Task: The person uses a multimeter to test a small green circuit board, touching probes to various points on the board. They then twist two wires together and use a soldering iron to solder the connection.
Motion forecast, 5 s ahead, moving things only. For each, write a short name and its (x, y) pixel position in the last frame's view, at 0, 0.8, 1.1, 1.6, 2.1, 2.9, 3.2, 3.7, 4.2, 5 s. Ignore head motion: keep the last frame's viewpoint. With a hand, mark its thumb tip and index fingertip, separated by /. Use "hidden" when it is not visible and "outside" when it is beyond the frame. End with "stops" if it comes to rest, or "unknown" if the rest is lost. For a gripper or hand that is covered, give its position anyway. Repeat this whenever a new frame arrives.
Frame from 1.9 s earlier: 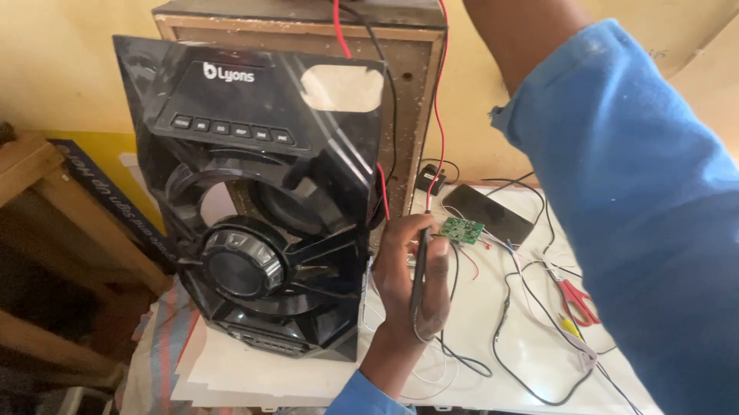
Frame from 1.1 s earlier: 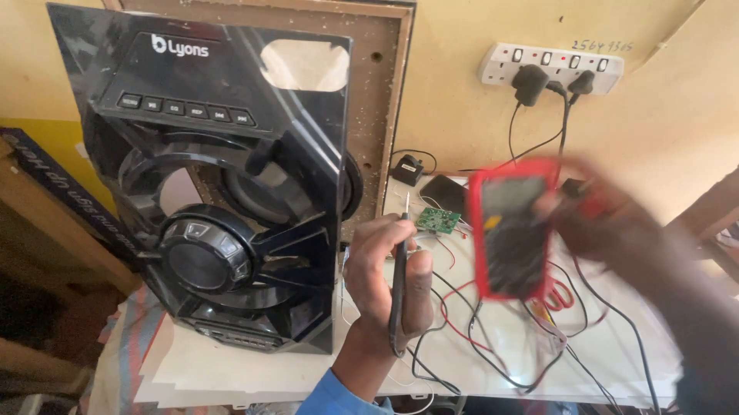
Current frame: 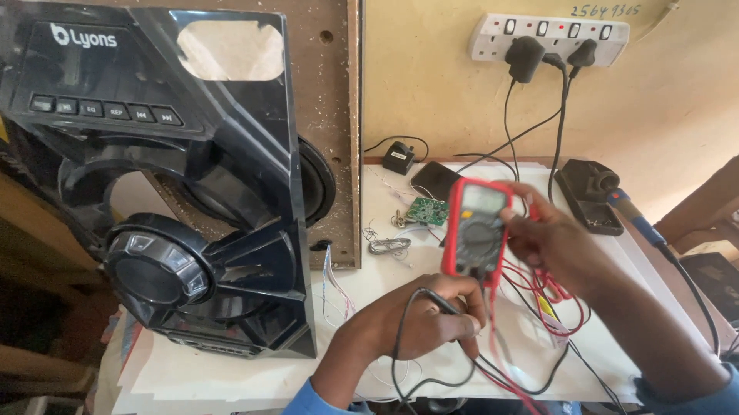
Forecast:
red digital multimeter: (476, 233) (451, 261) stops
black test probe: (441, 303) (392, 248) (405, 249) (395, 242) (386, 235) (392, 228) (405, 222) (410, 214) stops
red test probe: (535, 225) (521, 227) (461, 205) (454, 197) (449, 192) (479, 156) (473, 159) (480, 152) (479, 150) (487, 150)
small green circuit board: (427, 211) (427, 211) (427, 211) (425, 204) (424, 199) (447, 178) (440, 180) (443, 174) (448, 184) (450, 188)
left hand: (466, 328)/(474, 330) (413, 226)/(408, 215) (433, 227)/(429, 214) (419, 219)/(417, 205) (406, 210)/(401, 195) (415, 207)/(403, 195) (431, 205)/(425, 196) (439, 200)/(432, 191) stops
right hand: (508, 214)/(496, 191) (523, 180)/(489, 205) (448, 165)/(463, 217) (412, 175)/(443, 222) (429, 205)/(449, 205) (456, 181)/(450, 168) (452, 181)/(451, 166) (448, 177)/(458, 159) (455, 158)/(459, 164) (457, 161)/(457, 165)

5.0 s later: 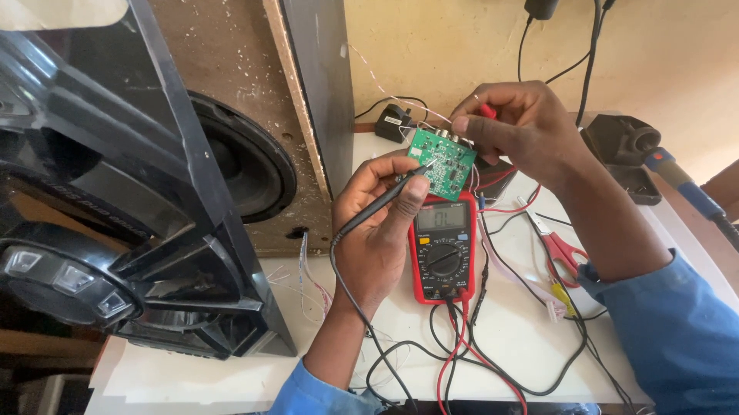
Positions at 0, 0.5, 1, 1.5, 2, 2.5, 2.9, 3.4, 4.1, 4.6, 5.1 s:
black test probe: (383, 199) (374, 202) (364, 203) (418, 253) (418, 261) (415, 254) (425, 220) (403, 218) (398, 244) (393, 251) (389, 257)
red test probe: (488, 113) (503, 119) (513, 128) (518, 153) (515, 150) (505, 152) (518, 131) (503, 146) (518, 142) (510, 170) (510, 191)
small green circuit board: (441, 164) (444, 185) (448, 173) (439, 110) (435, 108) (434, 118) (450, 103) (431, 137) (412, 152) (405, 168) (388, 182)
left hand: (421, 183)/(417, 168) (416, 182)/(415, 170) (407, 187)/(409, 168) (441, 212)/(433, 189) (439, 199)/(433, 186) (433, 195)/(424, 179) (413, 209)/(431, 163) (406, 212)/(393, 135) (391, 190)/(392, 165) (354, 181)/(397, 180) (356, 179)/(381, 195)
right hand: (450, 129)/(451, 134) (467, 120)/(460, 136) (478, 160)/(466, 156) (470, 120)/(492, 132) (467, 117)/(498, 141) (453, 132)/(480, 158) (467, 127)/(499, 144) (447, 164)/(479, 177) (510, 137)/(503, 124) (514, 140)/(483, 112) (471, 187)/(443, 161)

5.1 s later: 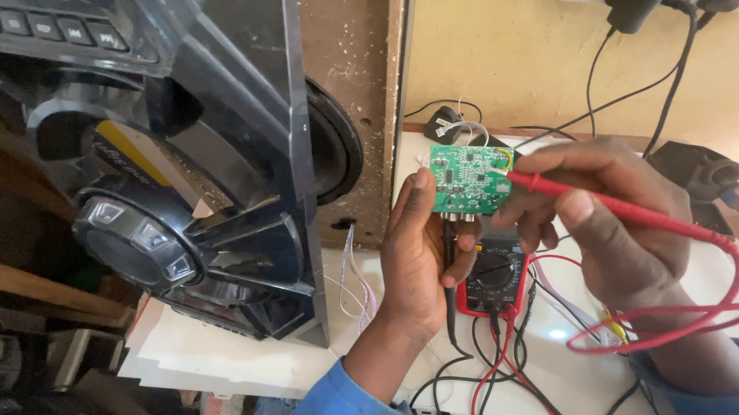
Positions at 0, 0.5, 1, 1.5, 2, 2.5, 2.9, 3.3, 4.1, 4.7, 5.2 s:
black test probe: (449, 259) (448, 268) (455, 270) (450, 268) (449, 261) (453, 260) (463, 270) (465, 290) (502, 219) (506, 222) (500, 223)
red test probe: (606, 205) (576, 218) (579, 222) (578, 226) (582, 219) (585, 215) (598, 204) (595, 175) (669, 149) (671, 170) (669, 190)
small green circuit board: (470, 180) (462, 182) (472, 185) (474, 190) (478, 195) (479, 193) (489, 195) (490, 190) (545, 162) (548, 165) (541, 173)
left hand: (426, 174)/(447, 194) (418, 185)/(436, 197) (432, 191)/(471, 151) (434, 192)/(479, 158) (437, 191)/(475, 176) (439, 190)/(479, 176) (450, 189)/(487, 179) (473, 254)/(489, 193) (512, 228)/(507, 164) (511, 231)/(515, 178) (512, 233)/(514, 177)
right hand: (565, 195)/(525, 166) (510, 234)/(495, 201) (524, 228)/(504, 202) (522, 234)/(501, 212) (524, 227)/(499, 212) (527, 229)/(502, 215) (535, 218)/(511, 210) (546, 187)/(521, 191) (644, 154)/(595, 166) (643, 176)/(593, 168) (613, 188)/(577, 178)

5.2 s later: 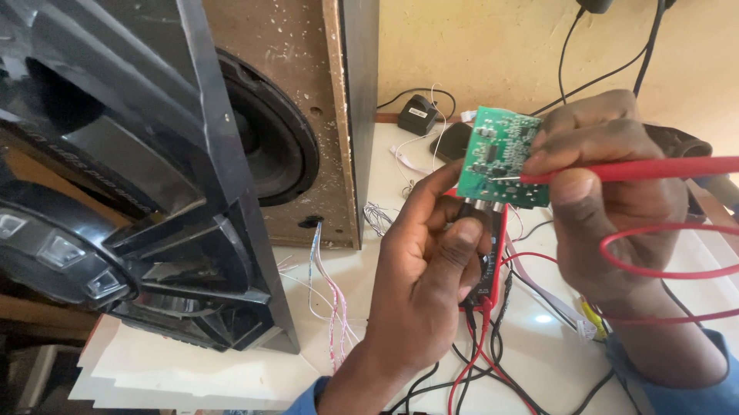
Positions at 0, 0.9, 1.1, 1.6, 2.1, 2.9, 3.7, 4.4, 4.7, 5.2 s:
black test probe: (464, 213) (475, 219) (473, 220) (470, 219) (473, 220) (474, 221) (475, 220) (471, 217) (476, 222) (481, 238)
red test probe: (633, 171) (651, 177) (650, 181) (640, 179) (639, 164) (644, 178) (647, 176) (635, 154) (643, 146) (653, 156)
small green circuit board: (503, 158) (524, 163) (521, 165) (514, 163) (520, 160) (518, 165) (518, 164) (505, 156) (515, 147) (516, 151)
left hand: (474, 223)/(479, 163) (481, 230)/(488, 174) (480, 230)/(483, 170) (476, 230)/(481, 170) (480, 230)/(485, 171) (481, 233)/(484, 173) (481, 231)/(483, 172) (482, 224)/(480, 173) (488, 231)/(479, 168) (491, 247)/(470, 175)
right hand: (576, 171)/(541, 163) (615, 186)/(567, 176) (604, 186)/(557, 178) (589, 184)/(546, 178) (596, 173)/(557, 167) (598, 183)/(559, 179) (591, 180)/(554, 178) (572, 159)/(541, 158) (582, 152)/(550, 152) (609, 160)/(558, 153)

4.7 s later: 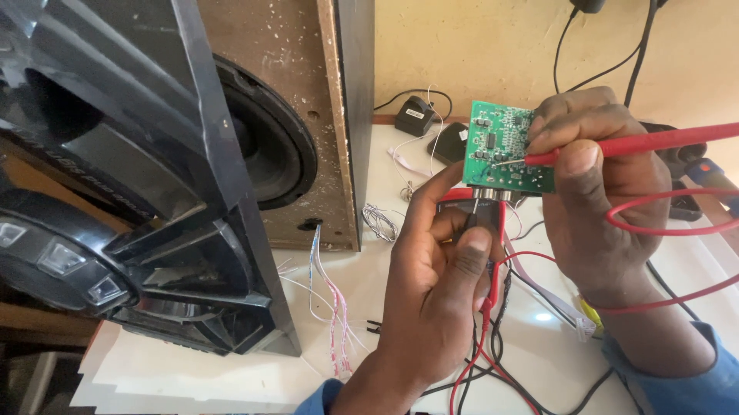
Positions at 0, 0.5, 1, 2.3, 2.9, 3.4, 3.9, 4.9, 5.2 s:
black test probe: (471, 221) (477, 237) (481, 237) (475, 226) (470, 224) stops
red test probe: (633, 144) (642, 154) (644, 162) (630, 176) (625, 175) (621, 174) (619, 171) stops
small green circuit board: (508, 148) (509, 151) (511, 156) (498, 171) (492, 170) (489, 171) stops
left hand: (483, 230)/(474, 168) (487, 246)/(466, 175) (487, 246)/(468, 161) (478, 232)/(470, 176) (478, 228)/(470, 173) (475, 228)/(466, 173) stops
right hand: (574, 151)/(543, 152) (600, 159)/(550, 153) (607, 165)/(556, 161) (572, 183)/(535, 183) (560, 180)/(525, 182) (554, 180)/(523, 182) (552, 177)/(519, 181) (547, 176)/(517, 182) (545, 174)/(515, 180)

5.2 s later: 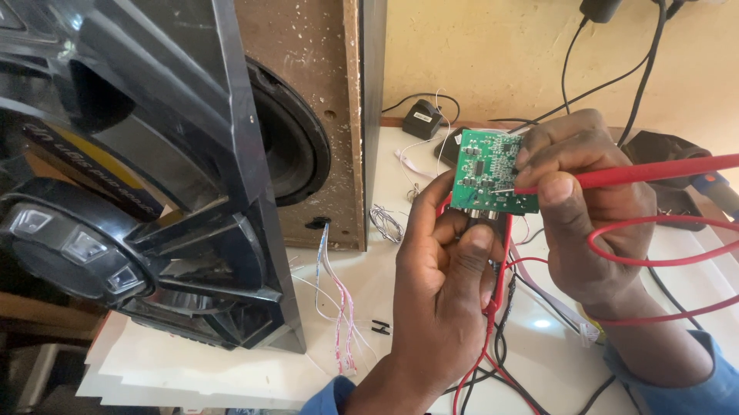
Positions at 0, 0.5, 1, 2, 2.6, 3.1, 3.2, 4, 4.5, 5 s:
black test probe: (473, 222) (473, 221) (471, 221) hidden hidden hidden hidden (451, 294) stops
red test probe: (624, 174) (624, 174) (620, 170) (661, 149) (620, 187) (610, 173) (614, 170) stops
small green circuit board: (494, 172) (493, 171) (491, 171) (473, 149) (473, 149) (487, 157) (488, 159) (493, 162) stops
left hand: (480, 226)/(472, 174) (480, 225)/(473, 175) (478, 223)/(469, 174) (459, 207)/(451, 168) (458, 207)/(454, 167) (470, 211)/(466, 177) (473, 213)/(469, 178) (476, 213)/(470, 188) stops
right hand: (554, 179)/(523, 184) (552, 178)/(522, 184) (547, 175)/(520, 184) (641, 135)/(580, 122) (570, 132)/(561, 122) (533, 139)/(555, 122) (533, 140)/(559, 124) (532, 146)/(562, 129) stops

